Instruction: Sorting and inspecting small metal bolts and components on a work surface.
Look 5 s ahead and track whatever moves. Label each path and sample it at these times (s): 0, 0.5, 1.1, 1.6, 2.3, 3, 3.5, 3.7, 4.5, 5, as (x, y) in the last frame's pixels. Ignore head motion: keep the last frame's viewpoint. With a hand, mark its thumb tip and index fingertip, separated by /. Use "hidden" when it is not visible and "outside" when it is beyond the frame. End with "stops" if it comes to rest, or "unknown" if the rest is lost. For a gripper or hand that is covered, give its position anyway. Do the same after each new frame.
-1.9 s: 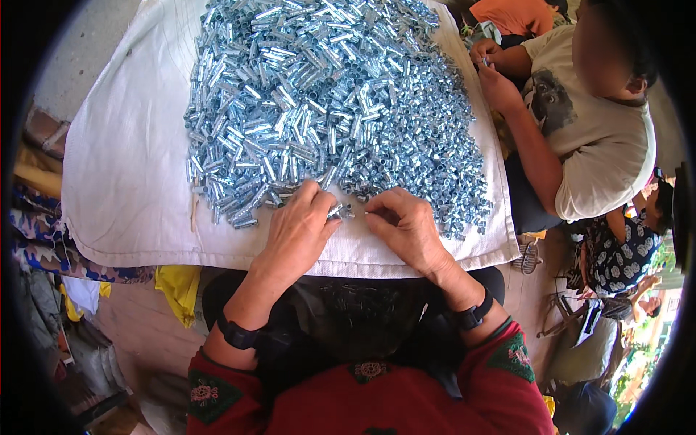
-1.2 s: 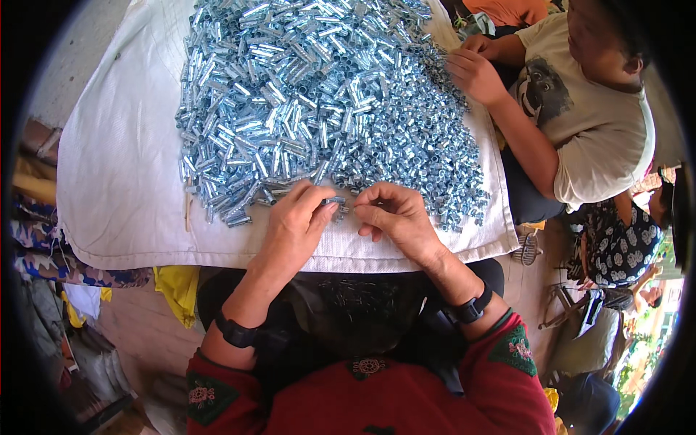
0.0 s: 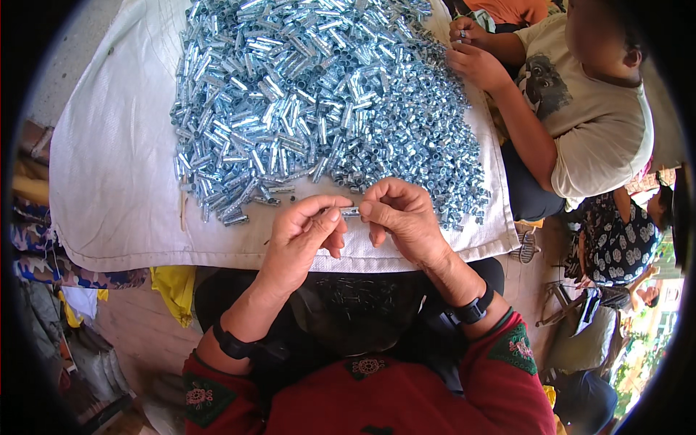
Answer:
long metal sleeve: (348, 211) (346, 222) (353, 269) hidden hidden hidden hidden hidden hidden hidden
small metal cone nut: (359, 211) (354, 224) hidden hidden hidden hidden hidden hidden hidden hidden
long metal sleeve: hidden hidden hidden hidden (319, 214) (333, 226) (333, 227) (334, 227) (336, 235) (320, 251)
small metal cone nut: hidden hidden hidden hidden (350, 218) (351, 220) (350, 222) (353, 223) (349, 238) (333, 252)
left hand: (336, 212)/(348, 206) (331, 219)/(347, 218) (353, 280)/(360, 272) (268, 212)/(264, 197) (315, 223)/(312, 211) (337, 233)/(334, 220) (340, 233)/(339, 220) (339, 234)/(343, 220) (331, 231)/(347, 230) (321, 246)/(336, 247)
right hand: (366, 208)/(367, 205) (360, 222)/(368, 219) (359, 255)/(366, 251) (354, 219)/(355, 206) (360, 214)/(349, 208) (360, 209)/(357, 213) (360, 213)/(359, 215) (360, 212)/(360, 215) (356, 228)/(363, 226) (343, 249)/(350, 249)

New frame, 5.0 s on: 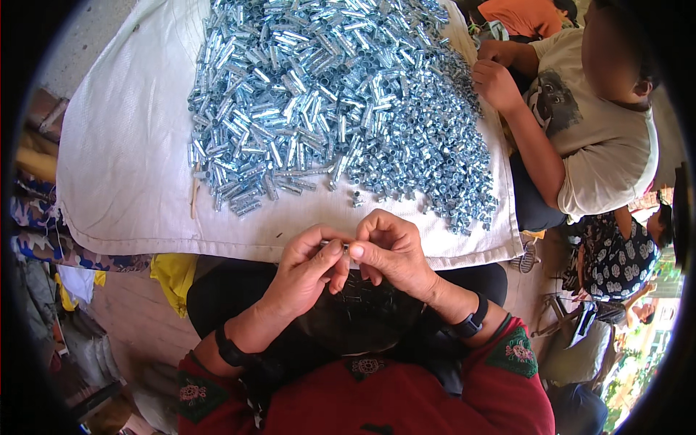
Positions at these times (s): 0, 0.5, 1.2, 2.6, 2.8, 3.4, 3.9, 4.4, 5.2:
long metal sleeve: (335, 246) (349, 231) (372, 303) hidden hidden hidden hidden hidden hidden
long metal sleeve: hidden hidden hidden (345, 214) (346, 217) (341, 217) (341, 215) (350, 221) (352, 227)
left hand: (336, 241)/(350, 243) (342, 223)/(354, 231) (369, 288)/(371, 293) (345, 214)/(351, 211) (347, 216)/(354, 214) (348, 222)/(353, 212) (345, 219)/(352, 212) (340, 217)/(351, 216) (335, 222)/(354, 220)
right hand: (358, 245)/(363, 246) (361, 229)/(366, 239) (380, 302)/(387, 291) (374, 208)/(365, 209) (373, 212)/(366, 212) (375, 207)/(372, 211) (372, 213)/(371, 212) (367, 220)/(367, 218) (369, 223)/(372, 222)

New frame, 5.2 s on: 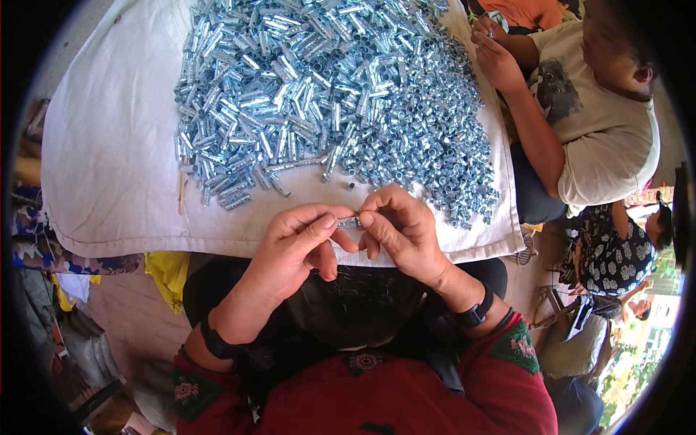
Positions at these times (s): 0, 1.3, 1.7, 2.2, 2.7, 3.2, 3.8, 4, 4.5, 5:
long metal sleeve: (347, 222) (330, 251) (332, 240) (340, 265) hidden hidden hidden hidden hidden hidden
small metal cone nut: (359, 222) (336, 251) hidden hidden hidden hidden hidden hidden hidden hidden
long metal sleeve: hidden hidden hidden hidden hidden hidden (326, 207) (327, 208) (337, 210) (339, 212)
left hand: (328, 217)/(348, 214) (319, 240)/(341, 242) (319, 237)/(337, 236) (330, 252)/(343, 263) (300, 235)/(310, 212) (276, 196)/(282, 186) (315, 204)/(321, 200) (313, 203)/(320, 199) (319, 207)/(336, 204) (322, 207)/(341, 204)
right hand: (365, 217)/(368, 216) (342, 249)/(351, 255) (345, 248)/(351, 246) (348, 263)/(356, 264) (355, 198)/(361, 191) (362, 202)/(367, 197) (357, 219)/(349, 213) (358, 215)/(353, 212) (363, 206)/(357, 208) (363, 209)/(361, 209)

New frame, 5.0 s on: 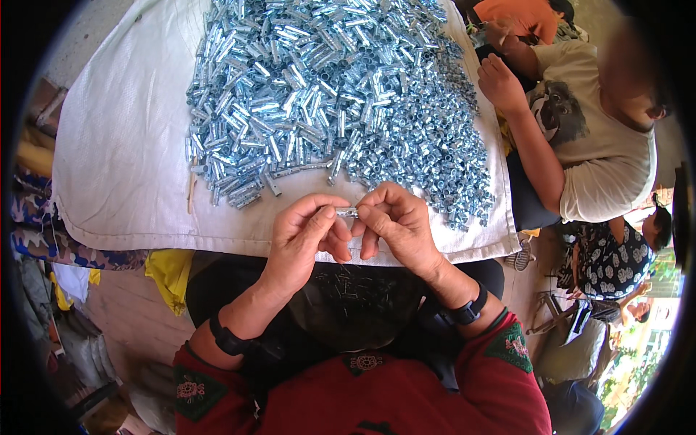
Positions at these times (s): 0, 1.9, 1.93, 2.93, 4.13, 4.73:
left hand: (329, 207)/(346, 205) (338, 215)/(350, 211) (339, 215)/(349, 213) (331, 217)/(350, 214) (293, 196)/(280, 179) (287, 201)/(283, 184)
right hand: (367, 210)/(365, 211) (367, 217)/(365, 211) (367, 217)/(365, 212) (365, 222)/(366, 221) (376, 192)/(383, 186) (377, 200)/(374, 193)

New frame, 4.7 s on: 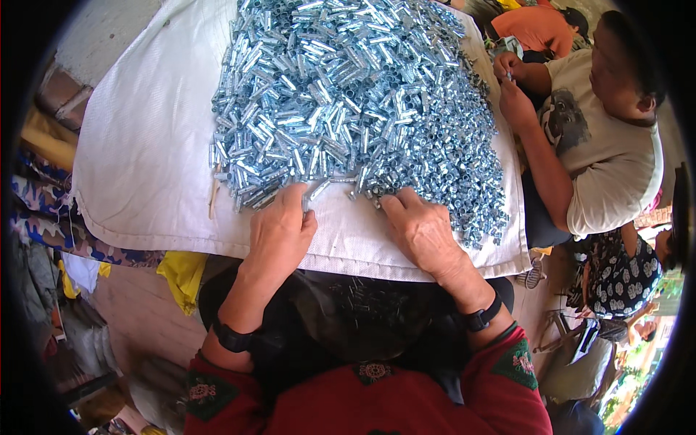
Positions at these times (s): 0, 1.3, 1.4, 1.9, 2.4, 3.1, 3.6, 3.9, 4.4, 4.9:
long metal sleeve: (307, 202) (355, 233) (356, 233) (364, 233) hidden hidden hidden hidden hidden hidden
long metal sleeve: (319, 189) (319, 189) (319, 189) (319, 189) (319, 189) (346, 207) (362, 218) (368, 224) (369, 228) (370, 229)
left hand: (309, 212)/(306, 196) (363, 243)/(364, 231) (363, 242)/(365, 230) (358, 231)/(370, 234) (374, 286)/(378, 293) (331, 208)/(338, 198) (357, 226)/(357, 219) (363, 232)/(364, 228) (368, 233)/(371, 230) (362, 226)/(372, 230)
right hand: (396, 216)/(394, 209) (385, 232)/(382, 229) (384, 232)/(382, 230) (383, 234)/(385, 228) (382, 300)/(391, 283) (410, 215)/(411, 211) (386, 229)/(378, 231) (388, 227)/(380, 224) (389, 224)/(384, 226) (387, 231)/(384, 230)

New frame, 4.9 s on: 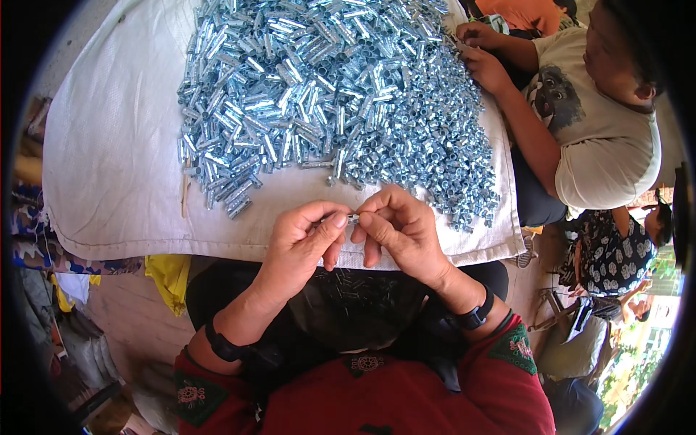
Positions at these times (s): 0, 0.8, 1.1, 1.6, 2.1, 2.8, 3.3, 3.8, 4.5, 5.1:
long metal sleeve: (348, 219) (348, 314) hidden hidden hidden hidden hidden hidden hidden hidden
long metal sleeve: (316, 164) (316, 164) (321, 171) (329, 181) (337, 192) (337, 204) (344, 207) (351, 208) (363, 288) hidden
small metal cone nut: hidden hidden hidden hidden (366, 196) (354, 217) (363, 211) (366, 209) hidden hidden
left hand: (340, 216)/(351, 218) (341, 234)/(338, 227) (315, 177)/(314, 166) (322, 193)/(316, 184) (340, 201)/(340, 200) (325, 198)/(334, 198) (331, 204)/(349, 201) (341, 210)/(356, 201) (356, 284)/(373, 274) (341, 170)/(327, 164)
right hand: (367, 219)/(365, 217) (371, 229)/(374, 224) (366, 196)/(370, 186) (372, 199)/(373, 195) (373, 200)/(372, 197) (365, 215)/(361, 208) (374, 204)/(370, 206) (378, 197)/(373, 202) (377, 265)/(380, 261) (361, 196)/(364, 192)

